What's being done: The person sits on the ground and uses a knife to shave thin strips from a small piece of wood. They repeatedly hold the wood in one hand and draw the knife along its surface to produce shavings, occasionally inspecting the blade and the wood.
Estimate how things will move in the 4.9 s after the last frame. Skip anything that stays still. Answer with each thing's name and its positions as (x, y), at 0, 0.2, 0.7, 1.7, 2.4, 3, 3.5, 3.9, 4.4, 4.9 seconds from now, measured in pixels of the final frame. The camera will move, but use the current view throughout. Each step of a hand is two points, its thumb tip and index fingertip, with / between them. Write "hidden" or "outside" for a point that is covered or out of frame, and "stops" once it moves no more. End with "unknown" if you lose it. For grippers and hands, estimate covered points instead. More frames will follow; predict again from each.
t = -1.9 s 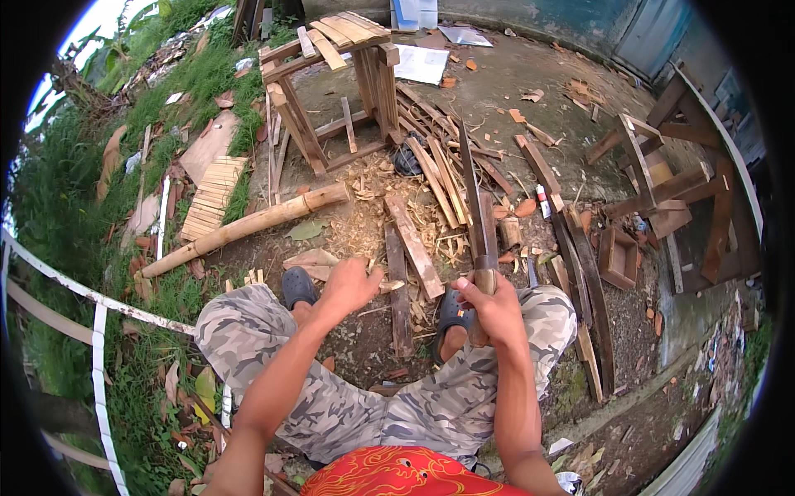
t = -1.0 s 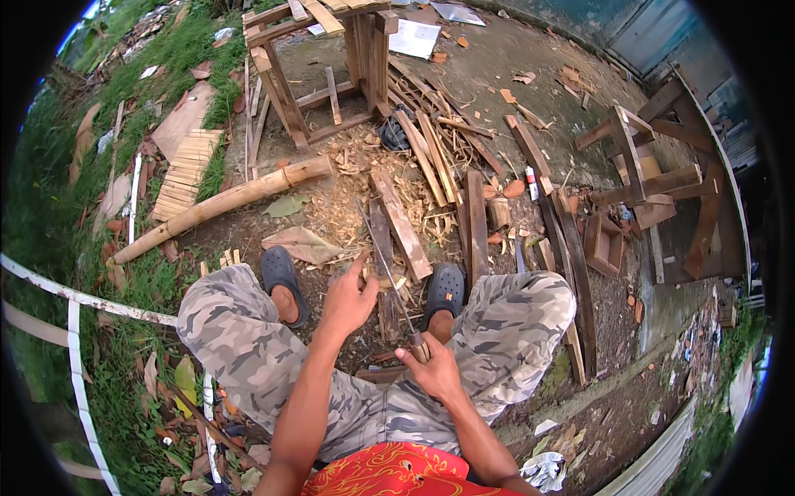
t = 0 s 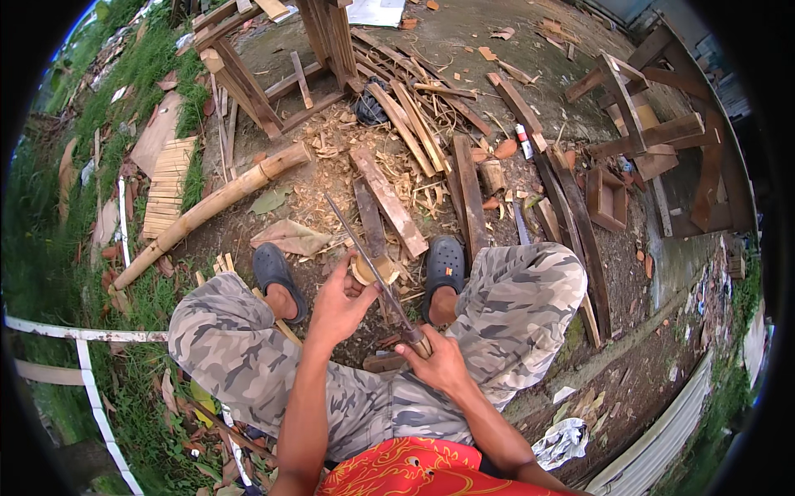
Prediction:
long knife with wooden handle: (379, 281) (384, 283) (393, 281) (386, 274) (404, 293) (397, 282) (389, 251) (403, 231) (385, 213) (377, 231)
curved bamboo piece: (374, 272) (377, 274) (383, 275) (380, 270) (379, 267) (378, 264) (367, 252) (365, 240) (358, 226) (365, 231)
left hand: (377, 286)/(351, 253) (381, 291)/(353, 256) (389, 294)/(360, 258) (358, 223)/(309, 166) (464, 260)/(502, 214) (431, 224)/(440, 179) (345, 212)/(326, 201) (263, 192)/(265, 190) (272, 201)/(270, 197) (305, 215)/(298, 214)
right hand: (398, 347)/(413, 338) (401, 350)/(415, 340) (403, 349)/(422, 346) (395, 336)/(410, 339) (394, 330)/(407, 334) (397, 332)/(408, 331) (395, 318)/(410, 330) (411, 330)/(422, 333) (392, 284)/(409, 293) (389, 297)/(400, 302)

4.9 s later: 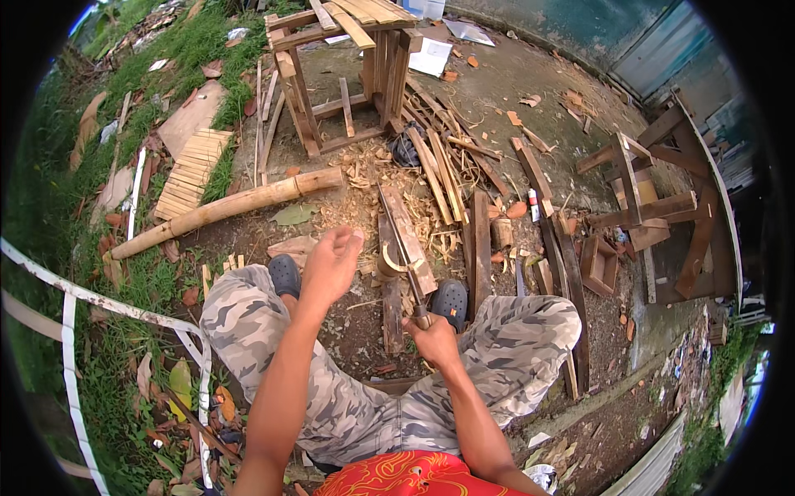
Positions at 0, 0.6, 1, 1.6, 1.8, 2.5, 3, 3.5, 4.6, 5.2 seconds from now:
long knife with wooden handle: (405, 263) (397, 279) (422, 251) (450, 267) (449, 269) (495, 200) (496, 150) (440, 260) (413, 303) (411, 300)
curved bamboo piece: (394, 260) (373, 266) (370, 262) (354, 265) (349, 264) (263, 246) (360, 270) (397, 277) (410, 288) (408, 289)
thin bamboo strip: hidden hidden (441, 291) (442, 298) (444, 300) (465, 196) (450, 173) stops
left hand: (360, 234)/(345, 232) (371, 259)/(357, 275) (360, 254)/(350, 270) (330, 261)/(322, 250) (319, 258)/(318, 248) (249, 253)/(243, 243) (351, 270)/(349, 260) (398, 277)/(392, 271) (412, 300)/(400, 285) (410, 302)/(398, 290)
right hand: (406, 323)/(414, 330) (393, 325)/(402, 338) (404, 309)/(412, 321) (458, 307)/(465, 301) (459, 311)/(467, 307) (488, 234)/(496, 231) (490, 197)/(495, 194) (438, 327)/(445, 329) (422, 360)/(434, 353) (423, 359)/(435, 351)

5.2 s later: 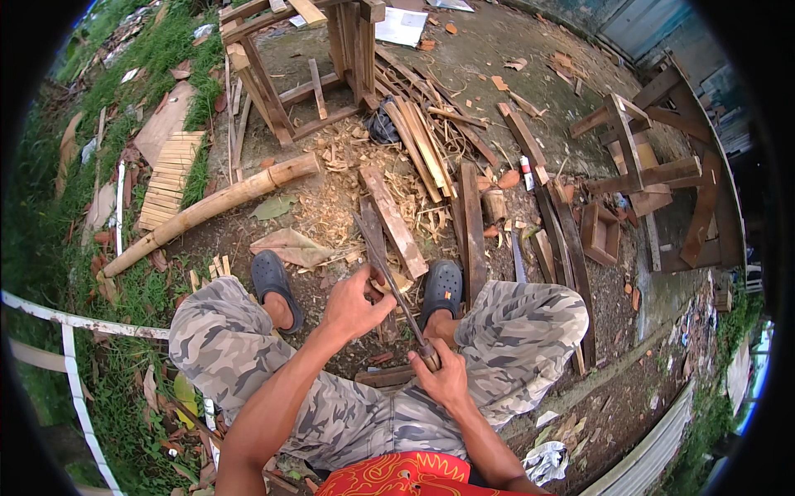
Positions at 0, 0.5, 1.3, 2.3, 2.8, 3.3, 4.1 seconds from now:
long knife with wooden handle: (395, 293) (396, 296) (393, 288) (405, 306) (406, 296) (398, 275) (384, 268)
curved bamboo piece: (389, 283) (389, 283) (386, 279) hidden hidden (384, 263) (377, 262)
left hand: (392, 297)/(379, 284) (391, 297)/(376, 286) (365, 240)/(349, 216) (467, 291)/(514, 259) (452, 264)/(487, 221) (311, 184)/(298, 139) (342, 242)/(317, 261)
right hand: (412, 355)/(425, 346) (410, 356)/(422, 348) (407, 351)/(417, 354) (412, 350)/(419, 352) (408, 342)/(417, 344) (403, 331)/(410, 333) (391, 326)/(398, 332)

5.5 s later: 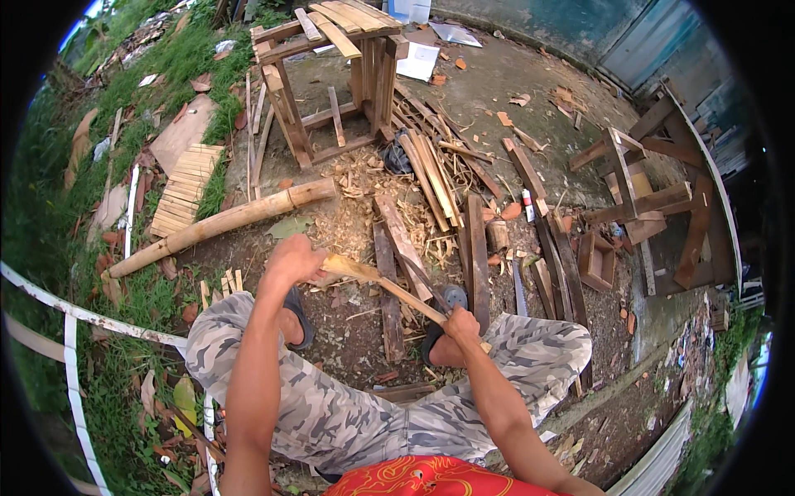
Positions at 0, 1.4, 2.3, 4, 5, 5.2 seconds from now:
long knife with wooden handle: (429, 285) (476, 238) (418, 316) (402, 311) (403, 306) (403, 303)
curved bamboo piece: (347, 267) (362, 277) (400, 308) (405, 314) (405, 308) (400, 302)
thin bamboo strip: (431, 312) (430, 169) stops
left hand: (320, 252)/(315, 271) (361, 271)/(363, 275) (406, 323)/(406, 313) (405, 326)/(408, 314) (407, 326)/(397, 308) (400, 264)/(376, 229)
right hand: (447, 320)/(454, 314) (475, 290)/(484, 290) (412, 362)/(421, 365) stops

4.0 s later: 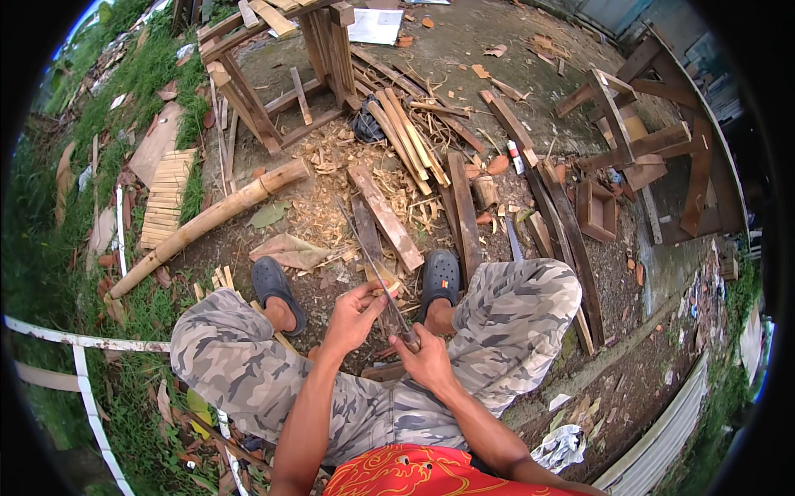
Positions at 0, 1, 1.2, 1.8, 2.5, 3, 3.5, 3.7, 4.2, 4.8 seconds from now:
long knife with wooden handle: (380, 281) (380, 276) (380, 272) (395, 306) (379, 272) (382, 268) (372, 242) (378, 241) (398, 198) (387, 224)
curved bamboo piece: (384, 284) (381, 279) (377, 272) hidden hidden hidden (365, 255) (364, 247) (372, 230) (373, 233)
left hand: (385, 298)/(387, 284) (383, 298)/(374, 279) (348, 235)/(318, 201) (452, 275)/(484, 229) (435, 236)/(457, 191) (431, 232)/(460, 192) (332, 165)/(316, 118) (294, 157)/(279, 122) (255, 158)/(242, 144) (292, 176)/(281, 169)
right hand: (393, 337)/(406, 337) (392, 331)/(405, 330) (392, 331)/(405, 331) (391, 333)/(402, 327) (383, 319)/(402, 321) (381, 308)/(396, 303) (368, 294)/(382, 304) (371, 290)/(384, 301) (395, 282)/(410, 291) (384, 277)/(397, 285)

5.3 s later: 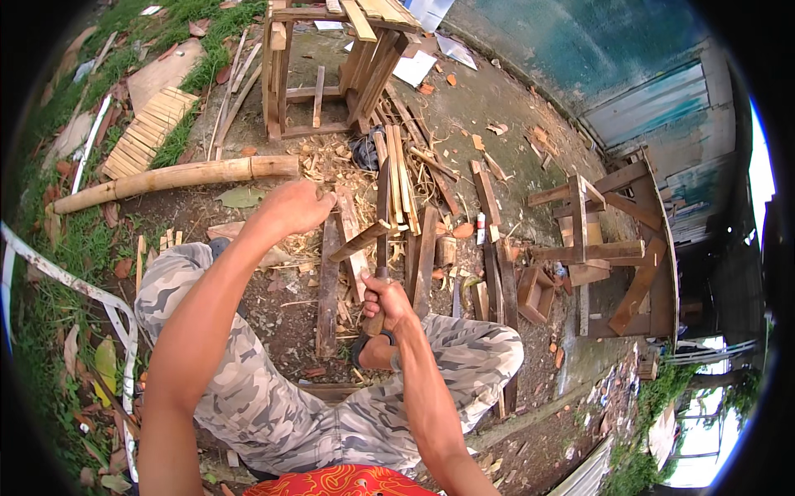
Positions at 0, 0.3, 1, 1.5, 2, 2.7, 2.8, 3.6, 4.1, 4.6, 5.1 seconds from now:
long knife with wooden handle: (381, 246) (355, 274) (372, 270) (372, 281) (426, 202) (495, 179) (500, 183) (441, 199) (426, 291) (445, 270) (448, 297)
curved bamboo piece: (358, 242) (340, 256) (253, 259) (275, 242) (293, 222) (360, 208) (388, 174) (414, 187) stops
thin pale bamboo strip: hidden (405, 271) (363, 298) (350, 294) (392, 184) stops
left hand: (329, 200)/(308, 207) (370, 228)/(374, 197) (237, 280)/(217, 274) (249, 256)/(236, 261) (288, 240)/(285, 247) (366, 232)/(364, 229) (398, 210)/(384, 201) (305, 326)/(291, 322) (339, 319)/(326, 315) (361, 277)/(328, 271) (358, 266)/(324, 255)
right hand: (362, 274)/(371, 285) (342, 282)/(349, 293) (384, 309)/(388, 302) (386, 320)/(388, 315) (405, 232)/(412, 226) (476, 232)/(483, 222) (478, 232)/(487, 231) (463, 249)/(466, 242) (465, 328)/(466, 316) (480, 307)/(481, 302) (491, 336)/(496, 328)

